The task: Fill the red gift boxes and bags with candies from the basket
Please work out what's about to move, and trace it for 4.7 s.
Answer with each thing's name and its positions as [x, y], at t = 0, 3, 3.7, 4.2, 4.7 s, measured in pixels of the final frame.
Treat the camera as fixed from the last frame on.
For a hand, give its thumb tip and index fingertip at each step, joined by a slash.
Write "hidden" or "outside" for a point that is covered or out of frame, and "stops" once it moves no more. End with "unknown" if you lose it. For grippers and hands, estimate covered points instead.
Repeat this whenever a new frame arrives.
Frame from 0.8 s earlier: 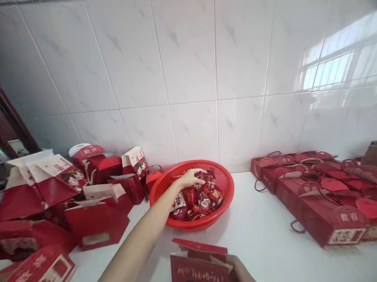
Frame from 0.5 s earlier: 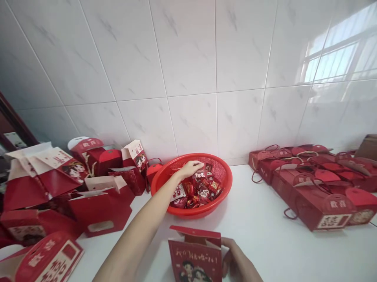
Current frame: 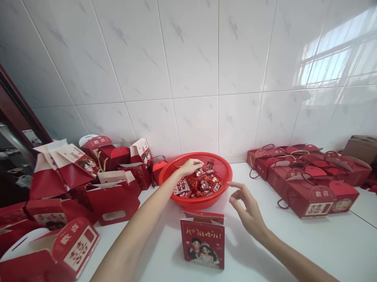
left hand: [205, 165]/[204, 167] [202, 181]/[206, 177] [204, 181]/[206, 180] [208, 164]/[206, 166] [209, 161]/[207, 164]
right hand: [231, 195]/[227, 185] [212, 162]/[216, 161] [213, 161]/[216, 160] [216, 158]/[218, 158] [214, 158]/[216, 158]

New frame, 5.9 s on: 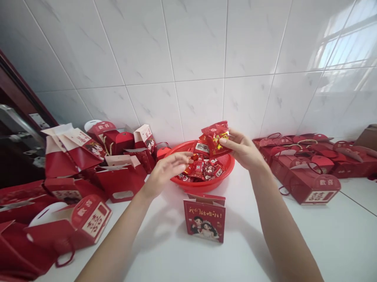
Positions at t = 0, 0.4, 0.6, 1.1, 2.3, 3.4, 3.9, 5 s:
red gift bag with wedding couple picture: [205, 219] [208, 213] [209, 218] [208, 217] [208, 218] [208, 218] [203, 209] [203, 209]
bunch of red and gold candy packets: [213, 139] [212, 176] [216, 177] [208, 177] [204, 196] hidden hidden hidden
left hand: [188, 167]/[190, 165] [205, 193]/[208, 194] [208, 198]/[210, 188] [206, 208]/[213, 185] [207, 209]/[212, 183] [205, 206]/[212, 189] [200, 191]/[200, 174] [190, 180]/[192, 177]
right hand: [219, 140]/[214, 134] [223, 185]/[224, 183] [222, 181]/[226, 181] [212, 181]/[212, 181] [208, 197]/[203, 201] [205, 204]/[201, 208] [214, 182]/[207, 172] [208, 178]/[223, 180]

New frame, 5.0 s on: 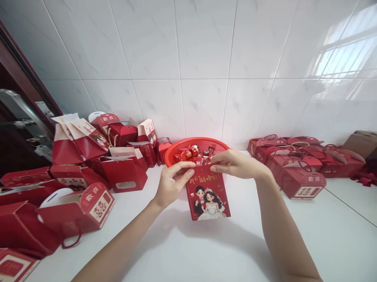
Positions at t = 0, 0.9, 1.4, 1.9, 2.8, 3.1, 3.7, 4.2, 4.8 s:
red gift bag with wedding couple picture: [207, 193] [362, 190] hidden hidden [330, 176] stops
red gift box with rope handles: [79, 211] [79, 211] [79, 211] [79, 211] [193, 210] [209, 217] [212, 209] [210, 205] [210, 205]
left hand: [194, 171]/[195, 168] [223, 216]/[223, 220] [202, 218]/[206, 218] [44, 187]/[54, 185] [182, 200]/[190, 207] [193, 208]/[200, 217] [207, 210]/[203, 202] [201, 166]/[201, 168] [199, 165]/[204, 163]
right hand: [210, 169]/[224, 171] outside unknown

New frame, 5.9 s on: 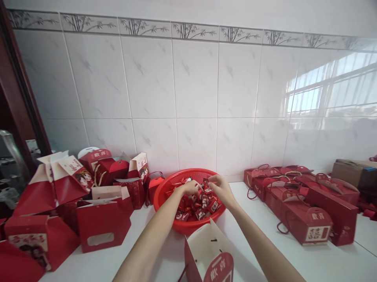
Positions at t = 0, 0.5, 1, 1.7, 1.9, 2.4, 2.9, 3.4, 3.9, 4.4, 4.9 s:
bunch of red and white candy packets: hidden [208, 182] [211, 176] [211, 180] [210, 177] [212, 174] [215, 173] [213, 174] [211, 178] [214, 176] [216, 176]
left hand: [198, 197]/[203, 193] [207, 179]/[206, 176] [200, 180]/[202, 179] [193, 215]/[204, 206] [198, 218]/[204, 208] [203, 219]/[207, 207] [203, 202]/[208, 198] [201, 182]/[206, 181] [204, 176]/[208, 171] [198, 183]/[203, 181] [196, 197]/[202, 191]
right hand: [209, 184]/[209, 183] [204, 183]/[206, 182] [209, 179]/[212, 179] [208, 179]/[210, 178] [210, 177]/[210, 176] [214, 173]/[212, 171] [213, 172]/[215, 173] [210, 174]/[212, 176] [206, 178]/[209, 178] [212, 173]/[214, 174] [213, 172]/[216, 173]

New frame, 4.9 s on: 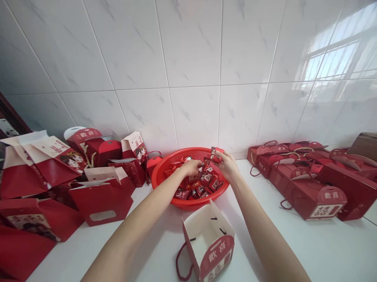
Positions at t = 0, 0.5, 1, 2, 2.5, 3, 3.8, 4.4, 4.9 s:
bunch of red and white candy packets: [216, 154] [208, 155] [208, 155] [214, 153] [213, 152] [206, 162] [196, 200] [200, 239] [198, 233]
left hand: [196, 175]/[202, 169] [207, 152]/[208, 152] [207, 149]/[209, 154] [197, 171]/[201, 171] [200, 153]/[198, 146] [191, 179]/[191, 165] unknown
right hand: [214, 151]/[216, 152] [209, 155]/[209, 152] [212, 151]/[213, 152] [217, 148]/[218, 150] [214, 147]/[216, 149] [208, 156]/[211, 155] [200, 199]/[204, 199] [197, 224]/[194, 226] [191, 227]/[190, 220]

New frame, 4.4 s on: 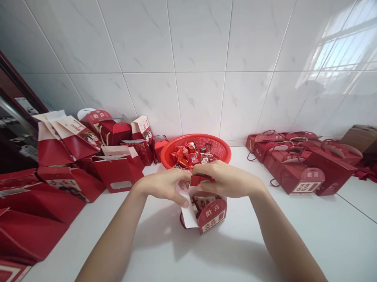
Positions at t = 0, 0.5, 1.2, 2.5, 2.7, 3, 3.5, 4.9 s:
red gift box with rope handles: [206, 208] [205, 208] [204, 203] [207, 206] [208, 206] [211, 208] [212, 208] [216, 209]
right hand: [201, 186]/[199, 187] [196, 189]/[196, 185] [207, 185]/[197, 188] [220, 220]/[215, 212] [220, 213]/[215, 204] [223, 203]/[222, 190] [227, 192]/[221, 183] [251, 186]/[250, 182]

